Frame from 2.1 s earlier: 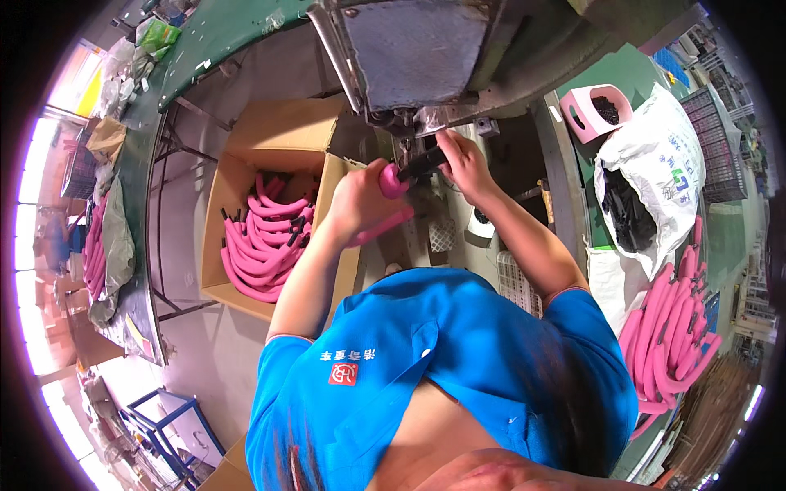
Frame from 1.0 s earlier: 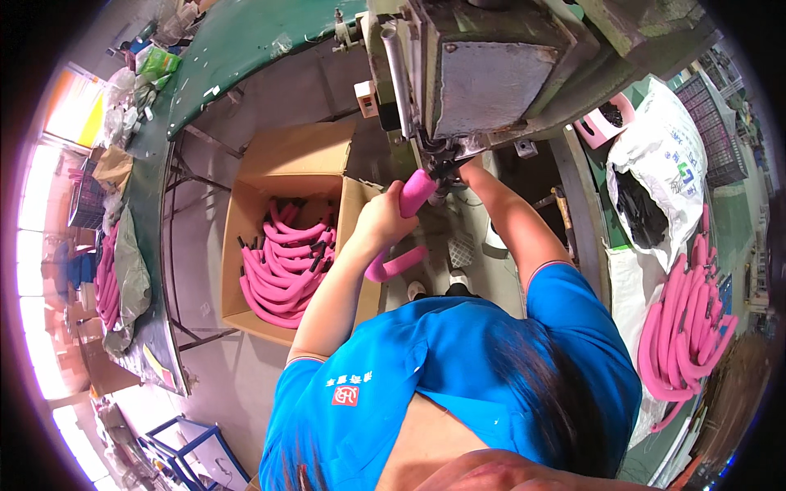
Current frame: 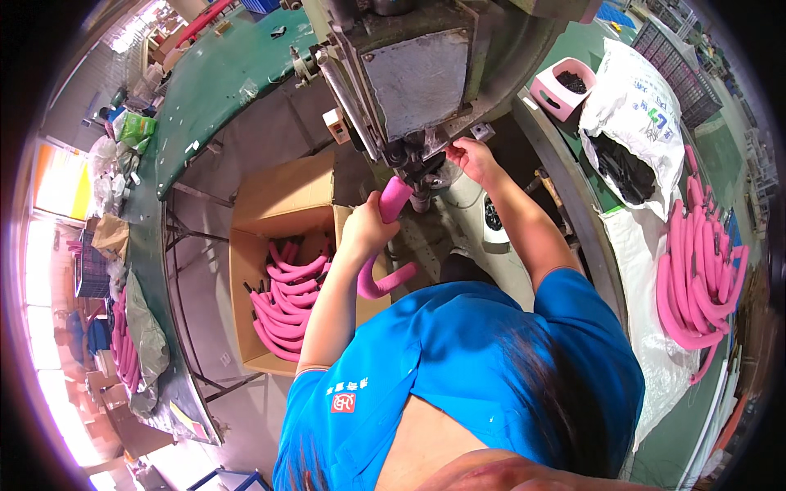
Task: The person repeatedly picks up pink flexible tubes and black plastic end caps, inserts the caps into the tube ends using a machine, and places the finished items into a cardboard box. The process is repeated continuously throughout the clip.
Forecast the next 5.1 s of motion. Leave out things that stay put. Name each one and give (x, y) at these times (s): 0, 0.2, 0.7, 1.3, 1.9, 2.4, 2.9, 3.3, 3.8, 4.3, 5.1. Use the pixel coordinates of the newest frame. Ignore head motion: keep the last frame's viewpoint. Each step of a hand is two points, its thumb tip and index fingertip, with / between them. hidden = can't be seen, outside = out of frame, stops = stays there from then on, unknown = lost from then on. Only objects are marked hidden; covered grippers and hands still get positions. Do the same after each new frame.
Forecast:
curved pink foam tube: (366, 282) (366, 280) (361, 314) (383, 327) (405, 343) (432, 297) (473, 275) (529, 274) (510, 283) (483, 311) (499, 277)
black plastic end cap: (429, 166) (428, 164) (413, 201) (408, 213) (411, 242) (502, 298) (437, 277) (448, 217) hidden hidden hidden
left hand: (392, 224)/(380, 201) (391, 219)/(377, 196) (382, 266)/(370, 250) (390, 286)/(375, 274) (402, 313)/(386, 300) (461, 322)/(453, 302) (456, 288)/(441, 271) (434, 271)/(426, 256) (518, 264)/(522, 194) (496, 289)/(482, 251) (516, 305)/(513, 262)
right hand: (453, 141)/(445, 139) (454, 142)/(446, 140) (429, 154)/(428, 156) (409, 163)/(424, 168) (429, 138)/(423, 141) (500, 264)/(475, 297) (544, 202)/(529, 198) (523, 294)/(516, 274) (519, 237)/(521, 223) (598, 165)/(603, 164) (560, 184)/(552, 194)

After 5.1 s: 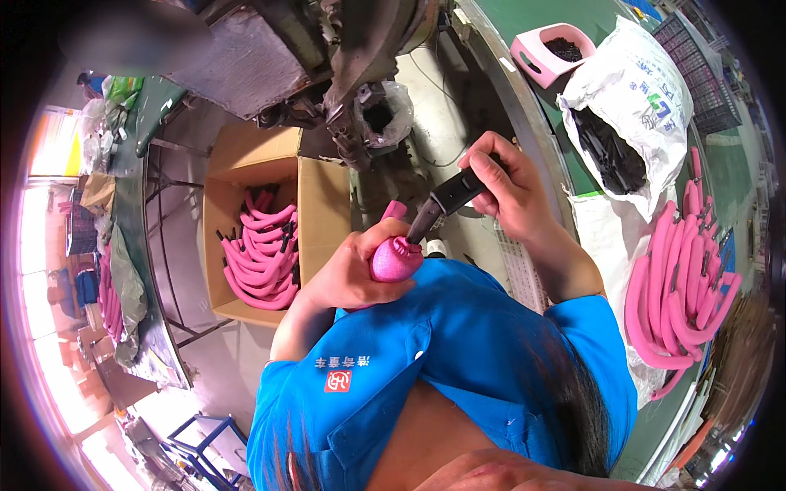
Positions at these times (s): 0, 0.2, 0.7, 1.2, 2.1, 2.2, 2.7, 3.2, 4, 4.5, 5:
curved pink foam tube: (393, 258) (387, 264) (321, 241) (284, 211) (328, 173) (326, 174) (327, 172) (296, 233) (329, 242) (370, 241) (379, 246)
black plastic end cap: (462, 189) (448, 188) (393, 199) (359, 137) (375, 126) (373, 125) (369, 130) (342, 173) (391, 170) (405, 137) (427, 145)
left hand: (410, 291)/(412, 242) (411, 294)/(415, 253) (384, 267)/(383, 236) (326, 182)/(331, 147) (319, 196)/(314, 179) (318, 197)/(312, 179) (317, 195)/(312, 177) (302, 249)/(296, 232) (338, 261)/(329, 235) (403, 264)/(389, 214) (408, 260)/(391, 225)
right hand: (476, 159)/(469, 170) (451, 164)/(454, 167) (390, 167)/(397, 181) (363, 106)/(363, 97) (392, 115)/(396, 116) (396, 112)/(399, 113) (391, 101)/(390, 107) (353, 122)/(350, 122) (425, 175)/(398, 148) (373, 249)/(383, 207) (369, 241)/(402, 234)

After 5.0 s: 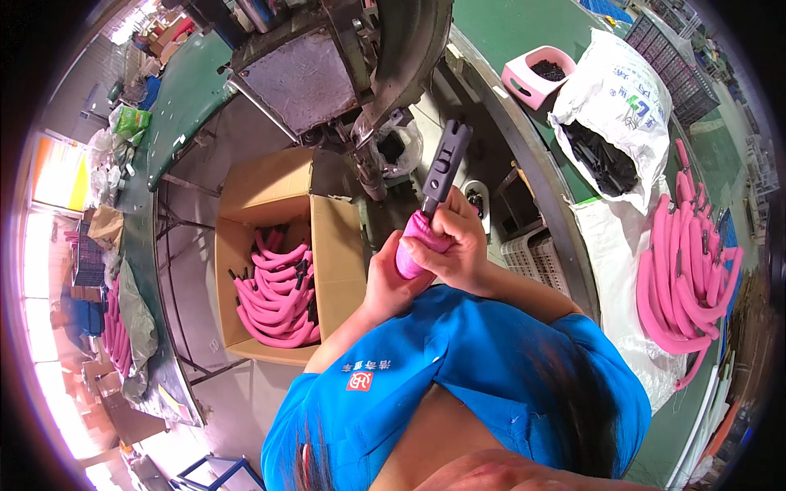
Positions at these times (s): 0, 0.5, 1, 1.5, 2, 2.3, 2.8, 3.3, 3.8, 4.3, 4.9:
curved pink foam tube: (411, 255) (412, 248) (397, 243) (276, 316) (336, 323) (328, 318) (228, 338) hidden hidden hidden hidden
curved pink foam tube: (645, 314) (645, 314) (645, 314) (645, 314) (645, 314) (645, 314) (645, 314) (616, 317) (562, 235) (465, 215) (449, 229)
black plastic end cap: hidden hidden hidden (272, 218) (357, 233) (349, 221) (209, 283) hidden hidden hidden hidden
black plastic end cap: (447, 162) (423, 155) (412, 169) (402, 248) (433, 298) (419, 304) hidden hidden hidden hidden hidden
black plastic end cap: hidden hidden hidden hidden hidden hidden hidden hidden hidden (552, 146) (500, 212)
left hand: (437, 269)/(419, 238) (436, 267)/(425, 223) (411, 261)/(401, 237) (362, 316)/(356, 294) (413, 319)/(406, 307) (408, 314)/(400, 304) (285, 321)/(263, 301) (420, 269)/(425, 246) (448, 224)/(444, 212) (433, 258)/(418, 237) (425, 263)/(418, 243)
right hand: (405, 248)/(435, 238) (416, 245)/(421, 206) (434, 226)/(428, 204) (459, 210)/(436, 206) (417, 272)/(409, 296) (406, 280)/(404, 292) (520, 225)/(529, 211) (596, 282)/(599, 281) (548, 183)/(548, 182) (556, 160)/(551, 148) (517, 209)/(492, 201)

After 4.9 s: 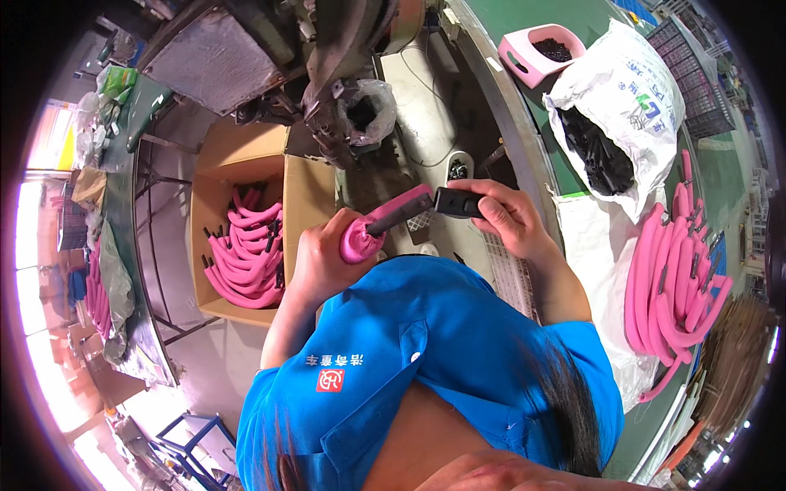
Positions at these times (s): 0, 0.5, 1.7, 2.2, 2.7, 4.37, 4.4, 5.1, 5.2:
curved pink foam tube: (359, 241) (283, 238) (218, 155) (233, 207) (235, 195) (217, 237) (218, 236) (343, 255) (373, 219)
black plastic end cap: (459, 204) (382, 199) (340, 136) (333, 129) (347, 129) (335, 178) (340, 180) (417, 248) (275, 188)
left hand: (371, 249)/(365, 227) (340, 244)/(331, 225) (300, 178)/(290, 157) (305, 184)/(306, 165) (321, 153)/(315, 136) (280, 231)/(275, 215) (284, 231)/(279, 215) (346, 258)/(342, 244) (324, 237)/(318, 224)
right hand: (479, 203)/(452, 189) (388, 170)/(376, 183) (365, 89)/(369, 79) (328, 86)/(329, 87) (348, 93)/(349, 94) (359, 137)/(352, 124) (368, 137)/(356, 130) (452, 189)/(409, 198) (496, 185)/(478, 173)

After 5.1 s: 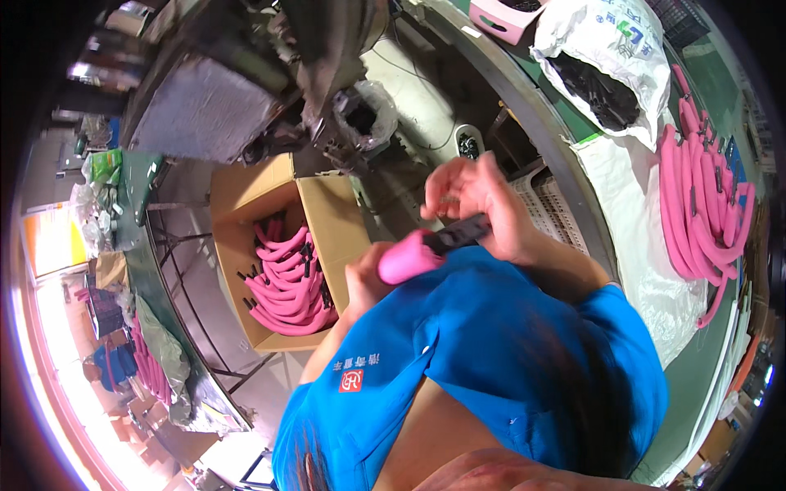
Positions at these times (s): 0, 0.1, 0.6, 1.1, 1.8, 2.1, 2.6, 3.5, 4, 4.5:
curved pink foam tube: (399, 264) (408, 241) (482, 234) (503, 251) (503, 253) (498, 252) (474, 240) (449, 259) (413, 241) (332, 260)
black plastic end cap: (459, 233) (303, 213) hidden hidden (572, 117) (550, 117) (534, 121) (460, 137) (409, 136) (324, 182)
black plastic end cap: hidden hidden hidden hidden hidden hidden (606, 90) (495, 172) (470, 218) (405, 201)
left hand: (393, 262)/(385, 249) (366, 248)/(355, 237) (442, 214)/(429, 184) (538, 214)/(522, 150) (491, 229)/(461, 160) (502, 235)/(471, 166) (495, 253)/(471, 176) (474, 291)/(460, 245) (465, 294)/(458, 253) (396, 269)/(385, 230)
right hand: (483, 168)/(443, 188) (521, 152)/(499, 144) (469, 266)/(461, 238) (467, 273)/(462, 250) (563, 133)/(564, 127) (593, 92)/(598, 90) (598, 94)/(602, 88) (499, 138)/(500, 155) (454, 192)/(468, 190) (386, 173)/(410, 180)

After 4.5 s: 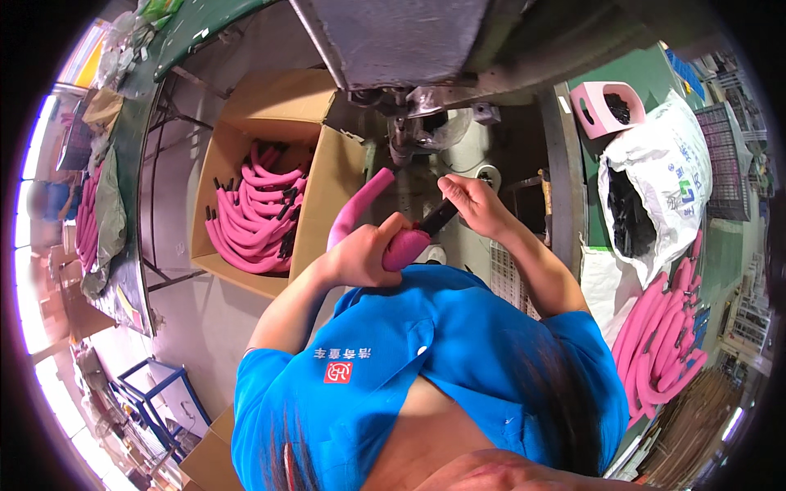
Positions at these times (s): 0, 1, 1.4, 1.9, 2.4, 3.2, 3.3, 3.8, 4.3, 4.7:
curved pink foam tube: (341, 231) (331, 184) (337, 177) (330, 178) (303, 198) (236, 271) stops
black plastic end cap: (400, 163) hidden hidden hidden hidden (210, 222) stops
black plastic end cap: (440, 216) (416, 136) (425, 121) (424, 127) (395, 139) hidden hidden hidden hidden hidden
left hand: (398, 272)/(408, 232) (372, 175)/(389, 132) (368, 158)/(373, 123) (363, 155)/(372, 121) (322, 173)/(331, 151) (324, 267)/(324, 244) (329, 266)/(329, 243) (338, 275)/(338, 254) (338, 281)/(338, 261) (326, 290)/(324, 270)
right hand: (441, 183)/(453, 201) (427, 107)/(424, 93) (440, 94)/(442, 110) (442, 100)/(440, 120) (439, 102)/(436, 123) (441, 102)/(450, 87) (440, 105)/(449, 88) (443, 109)/(437, 101) (426, 138)/(421, 132) (433, 122)/(432, 122)

